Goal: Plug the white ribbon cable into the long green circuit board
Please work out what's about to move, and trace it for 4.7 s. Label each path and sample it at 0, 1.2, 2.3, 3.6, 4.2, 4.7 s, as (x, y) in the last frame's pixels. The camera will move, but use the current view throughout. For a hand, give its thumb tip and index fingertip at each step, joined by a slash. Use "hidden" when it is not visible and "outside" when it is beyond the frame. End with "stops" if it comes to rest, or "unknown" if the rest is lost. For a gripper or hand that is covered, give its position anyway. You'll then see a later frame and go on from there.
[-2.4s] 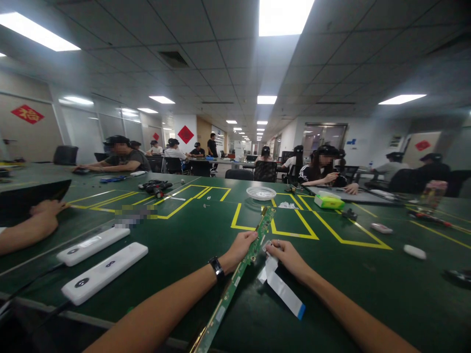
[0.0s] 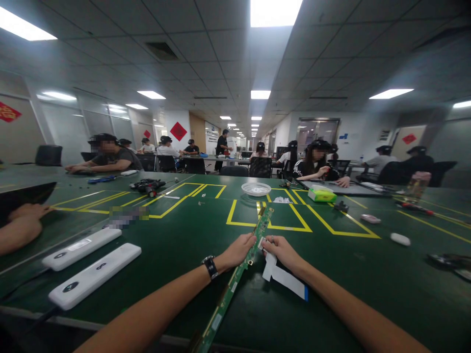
long green circuit board: (239, 272) (267, 240) (258, 250) (249, 275) (233, 270) (233, 271)
white ribbon cable with blue tip: (280, 275) (292, 248) (288, 246) (272, 262) (276, 269) (271, 272)
left hand: (260, 235)/(263, 245) (247, 224)/(251, 225) (251, 231)/(255, 229) (258, 249)/(257, 234) (252, 238)/(251, 223) (252, 236)/(254, 225)
right hand: (261, 243)/(265, 252) (289, 234)/(293, 234) (285, 235)/(283, 237) (267, 248)/(265, 245) (266, 245)/(267, 243) (262, 241)/(265, 249)

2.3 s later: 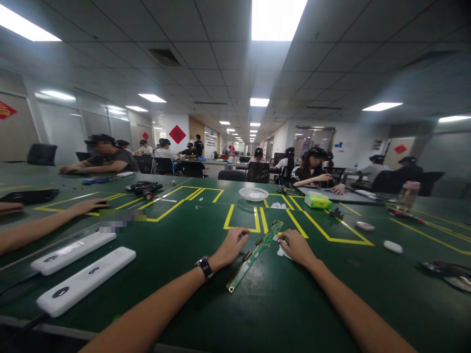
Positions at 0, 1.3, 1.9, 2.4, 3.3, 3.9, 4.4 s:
long green circuit board: (255, 256) (246, 282) (230, 277) (229, 278) (230, 277) (234, 276) (253, 255)
white ribbon cable with blue tip: (284, 252) (268, 268) (273, 275) (268, 279) (273, 277) (273, 278) (287, 257)
left hand: (248, 237)/(252, 235) (255, 255)/(254, 240) (249, 244)/(248, 229) (249, 242)/(252, 230) (252, 242)/(255, 230) (256, 241)/(259, 231) (245, 232)/(247, 227)
right hand: (281, 242)/(280, 243) (264, 254)/(262, 251) (263, 251)/(264, 250) (259, 247)/(262, 255) (260, 246)/(263, 256) (261, 246)/(264, 256) (282, 236)/(285, 239)

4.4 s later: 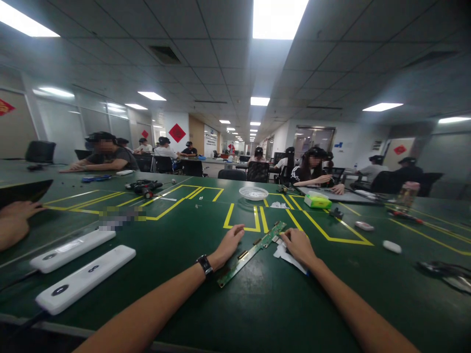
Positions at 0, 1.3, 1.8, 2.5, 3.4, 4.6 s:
long green circuit board: (252, 253) (246, 269) (250, 262) (231, 280) (226, 273) (227, 273)
white ribbon cable with blue tip: (286, 256) (274, 255) (274, 250) (267, 261) (267, 262) (254, 277)
left hand: (245, 231)/(246, 226) (252, 245)/(257, 238) (250, 244)/(255, 237) (254, 255)/(259, 244) (246, 252)/(257, 238) (253, 236)/(255, 241)
right hand: (282, 234)/(284, 238) (274, 243)/(273, 242) (275, 242)/(274, 241) (266, 249)/(263, 247) (266, 249)/(261, 247) (260, 247)/(268, 252)

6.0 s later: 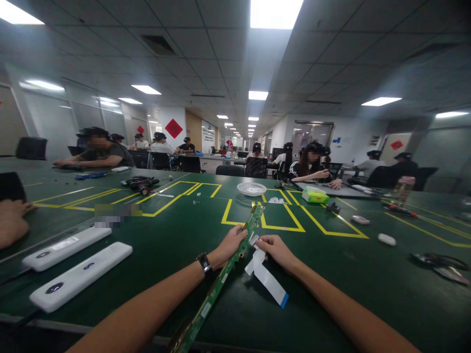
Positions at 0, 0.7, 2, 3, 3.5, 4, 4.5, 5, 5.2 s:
long green circuit board: (225, 273) (228, 272) (251, 246) (246, 252) (240, 262) (238, 267) (228, 279) (218, 276) (222, 273)
white ribbon cable with blue tip: (263, 275) (264, 274) (285, 251) (277, 248) (274, 254) (270, 254) (265, 263) (266, 264) (268, 266)
left hand: (250, 230)/(250, 232) (251, 231)/(252, 232) (237, 221)/(242, 223) (246, 230)/(249, 227) (247, 234)/(249, 229) (253, 250)/(258, 241) (254, 248)/(254, 236) (246, 244)/(253, 230) (245, 240)/(248, 225)
right hand: (256, 241)/(259, 251) (256, 240)/(260, 251) (278, 228)/(279, 233) (272, 236)/(273, 237) (270, 240)/(269, 240) (267, 240)/(265, 236) (259, 248)/(254, 242) (258, 250)/(254, 243) (260, 250)/(255, 237)

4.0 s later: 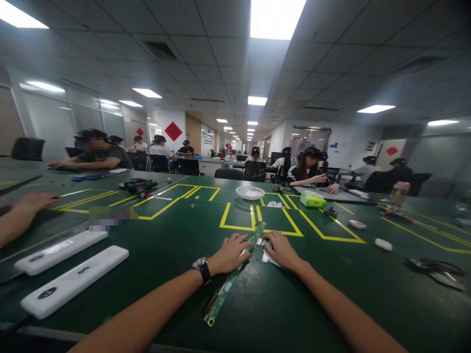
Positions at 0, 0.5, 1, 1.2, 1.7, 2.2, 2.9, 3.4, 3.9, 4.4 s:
long green circuit board: (235, 272) (225, 284) (215, 281) (219, 278) (219, 276) (222, 275) stops
white ribbon cable with blue tip: (267, 258) (262, 268) (263, 269) (265, 271) (257, 277) stops
left hand: (250, 254)/(256, 245) (251, 252)/(252, 240) (244, 249)/(251, 234) (243, 244)/(246, 229) (244, 239)/(249, 231) (248, 235)/(250, 236) stops
right hand: (265, 244)/(263, 240) (257, 252)/(252, 246) (256, 254)/(251, 247) (258, 254)/(252, 241) (254, 246)/(252, 248) (254, 245)/(252, 251) stops

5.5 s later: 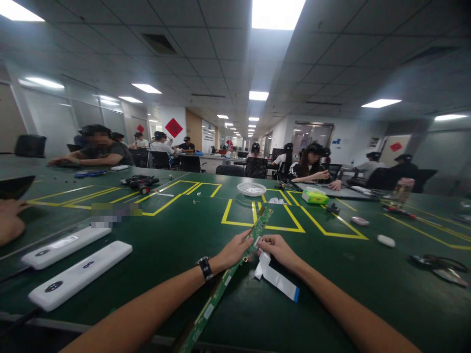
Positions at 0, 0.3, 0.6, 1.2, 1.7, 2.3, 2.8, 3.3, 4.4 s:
long green circuit board: (231, 272) (242, 266) (259, 236) (251, 240) (270, 229) (266, 230) (258, 233) (249, 261) (232, 270)
white ribbon cable with blue tip: (273, 276) (278, 262) (285, 249) (275, 243) (286, 239) (280, 242) (285, 238) (292, 239) (292, 239)
left hand: (256, 238)/(262, 234) (249, 227)/(252, 224) (241, 222)/(245, 221) (243, 224)/(248, 222) (245, 230)/(248, 224) (246, 234)/(249, 228) (249, 247)/(254, 241) (254, 244)/(258, 244) (248, 244)/(253, 229)
right hand: (259, 243)/(259, 252) (266, 232)/(263, 238) (282, 231)/(286, 231) (276, 235)/(278, 234) (289, 232)/(291, 232) (282, 234)/(283, 233) (289, 232)/(291, 230) (268, 239)/(268, 235) (257, 252)/(249, 241)

